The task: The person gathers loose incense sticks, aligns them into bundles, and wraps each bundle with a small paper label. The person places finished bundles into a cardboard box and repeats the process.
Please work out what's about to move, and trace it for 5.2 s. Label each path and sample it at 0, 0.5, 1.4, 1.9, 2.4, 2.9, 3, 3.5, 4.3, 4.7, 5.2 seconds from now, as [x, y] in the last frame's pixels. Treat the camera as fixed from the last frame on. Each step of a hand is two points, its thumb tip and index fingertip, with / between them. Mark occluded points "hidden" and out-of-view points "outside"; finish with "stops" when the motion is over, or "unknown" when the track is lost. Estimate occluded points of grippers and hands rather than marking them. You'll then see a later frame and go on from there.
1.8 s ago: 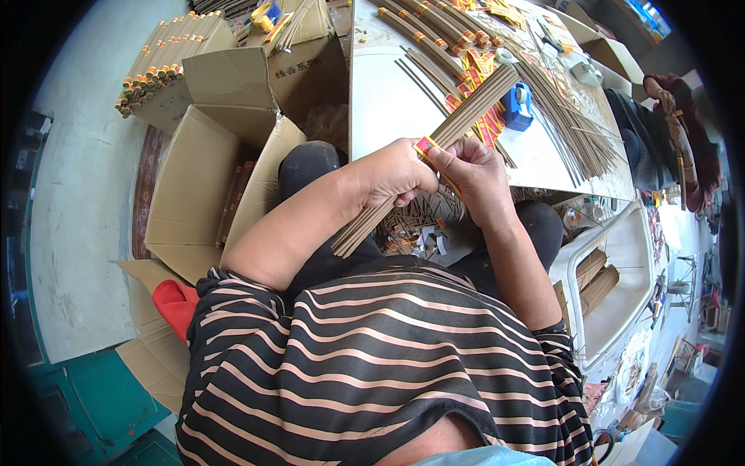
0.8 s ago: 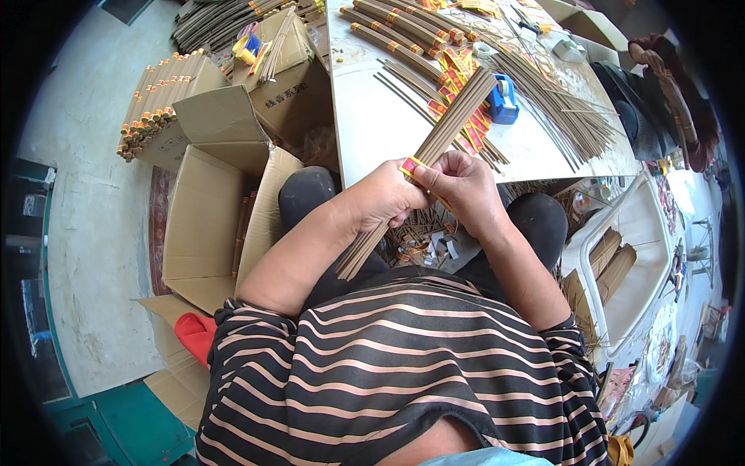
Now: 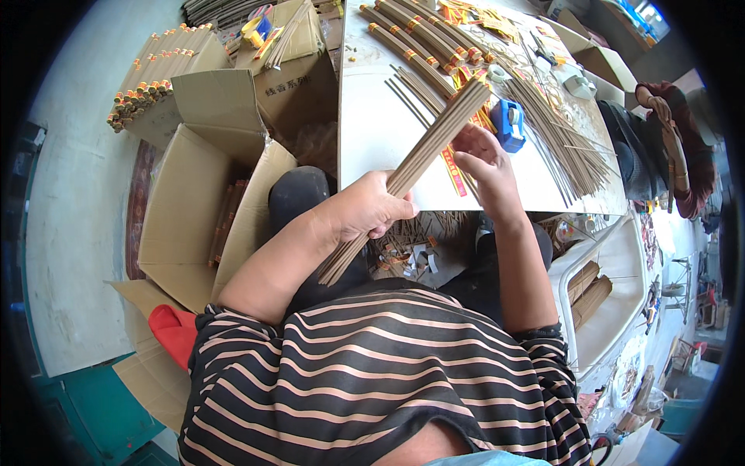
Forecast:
bundle of brown incense sticks: [404, 178] [445, 195] [455, 202] [377, 182] [372, 193] [388, 210] [389, 213] [405, 216] [417, 219] stops
red and yellow paper label: [454, 171] [454, 171] [454, 171] [454, 171] [446, 144] [387, 201] [389, 204] [401, 212] [416, 219] stops
left hand: [421, 210]/[409, 203] [434, 222]/[434, 201] [441, 219]/[435, 193] [385, 206]/[380, 196] [390, 214]/[380, 210] [410, 226]/[410, 212] [413, 227]/[411, 214] [419, 243]/[418, 219] [403, 208]/[420, 243] stops
right hand: [457, 151]/[454, 128] [480, 139]/[479, 160] [495, 139]/[494, 165] [496, 100]/[496, 106] [451, 142]/[456, 140] [398, 200]/[408, 210] [397, 203]/[410, 212] [404, 214]/[419, 227] [414, 223]/[427, 233] stops

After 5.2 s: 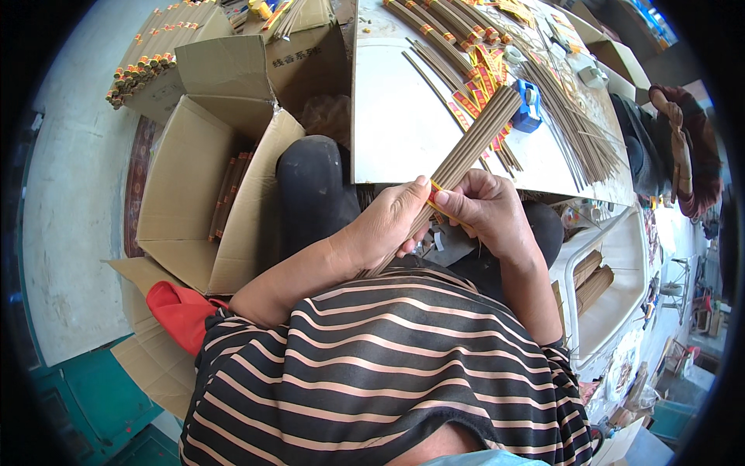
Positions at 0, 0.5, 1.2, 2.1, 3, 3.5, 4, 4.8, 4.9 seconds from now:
bundle of brown incense sticks: [435, 190] [432, 186] [435, 181] [467, 211] [464, 188] [465, 185] [463, 170] [458, 168] [460, 165]
red and yellow paper label: [434, 193] [431, 189] [434, 185] [457, 221] [456, 197] [460, 191] [459, 189] [464, 171] [464, 169]
left hand: [422, 176]/[440, 214] [419, 174]/[433, 207] [427, 184]/[424, 157] [448, 202]/[443, 184] [448, 192]/[437, 220] [455, 206]/[461, 163] [444, 198]/[450, 147] [454, 189]/[458, 137] [467, 193]/[472, 142]
right hand: [436, 194]/[449, 204] [435, 187]/[460, 186] [435, 194]/[430, 204] [460, 237]/[446, 207] [458, 189]/[459, 177] [461, 183]/[466, 172] [467, 167]/[468, 164] [464, 170]/[469, 144] [466, 172]/[470, 145]

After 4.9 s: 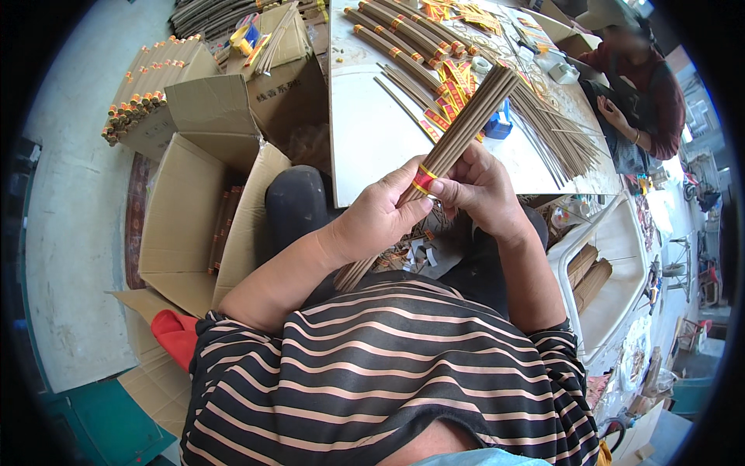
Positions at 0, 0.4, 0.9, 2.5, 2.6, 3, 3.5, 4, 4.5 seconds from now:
bundle of brown incense sticks: [426, 178] [432, 166] [408, 164] [387, 135] [387, 136] [388, 139] [398, 160] [413, 167] [407, 169]
red and yellow paper label: [424, 181] [427, 172] [416, 155] [400, 101] [400, 101] [398, 101] [405, 135] [420, 151] [413, 155]
left hand: [435, 203]/[437, 155] [419, 173]/[442, 175] [408, 147]/[418, 162] [391, 96]/[404, 104] [391, 96]/[404, 105] [392, 96]/[403, 104] [394, 127]/[415, 142] [407, 145]/[422, 157] [402, 149]/[422, 160]
right hand: [431, 184]/[434, 158] [430, 181]/[434, 144] [437, 148]/[471, 97] [394, 236]/[378, 137] [394, 236]/[378, 137] unknown

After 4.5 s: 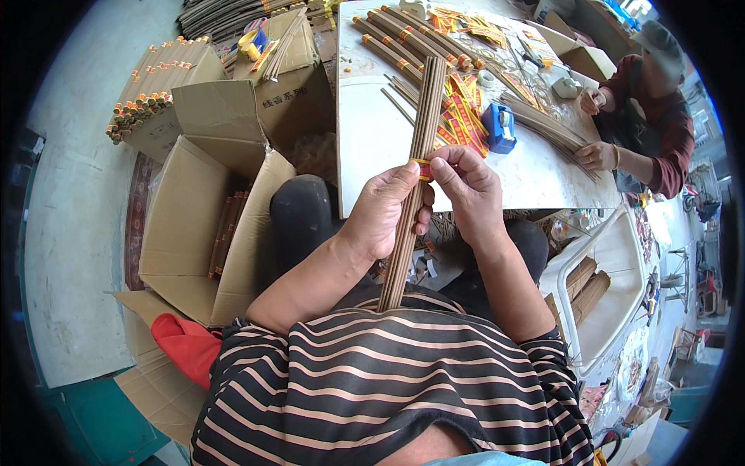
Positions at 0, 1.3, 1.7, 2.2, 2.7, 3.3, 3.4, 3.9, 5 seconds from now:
bundle of brown incense sticks: [414, 184] [429, 182] [427, 184] [416, 189] [413, 197] stops
red and yellow paper label: [421, 170] [435, 181] [431, 172] [418, 170] [411, 184] [409, 186] [408, 188] [408, 196] [416, 192]
left hand: [410, 164]/[430, 176] [427, 168]/[440, 183] [431, 171]/[437, 184] [429, 164]/[434, 177] [428, 180]/[435, 199] [429, 184]/[432, 200] [429, 187]/[431, 202] [428, 201]/[427, 209] [432, 213]/[430, 215]
right hand: [432, 165]/[431, 160] [440, 150]/[432, 140] [430, 133]/[428, 141] [417, 128]/[414, 138] [412, 152]/[394, 173] [410, 161]/[394, 173] [408, 165]/[393, 178] [405, 175]/[382, 188] [407, 184]/[384, 190]

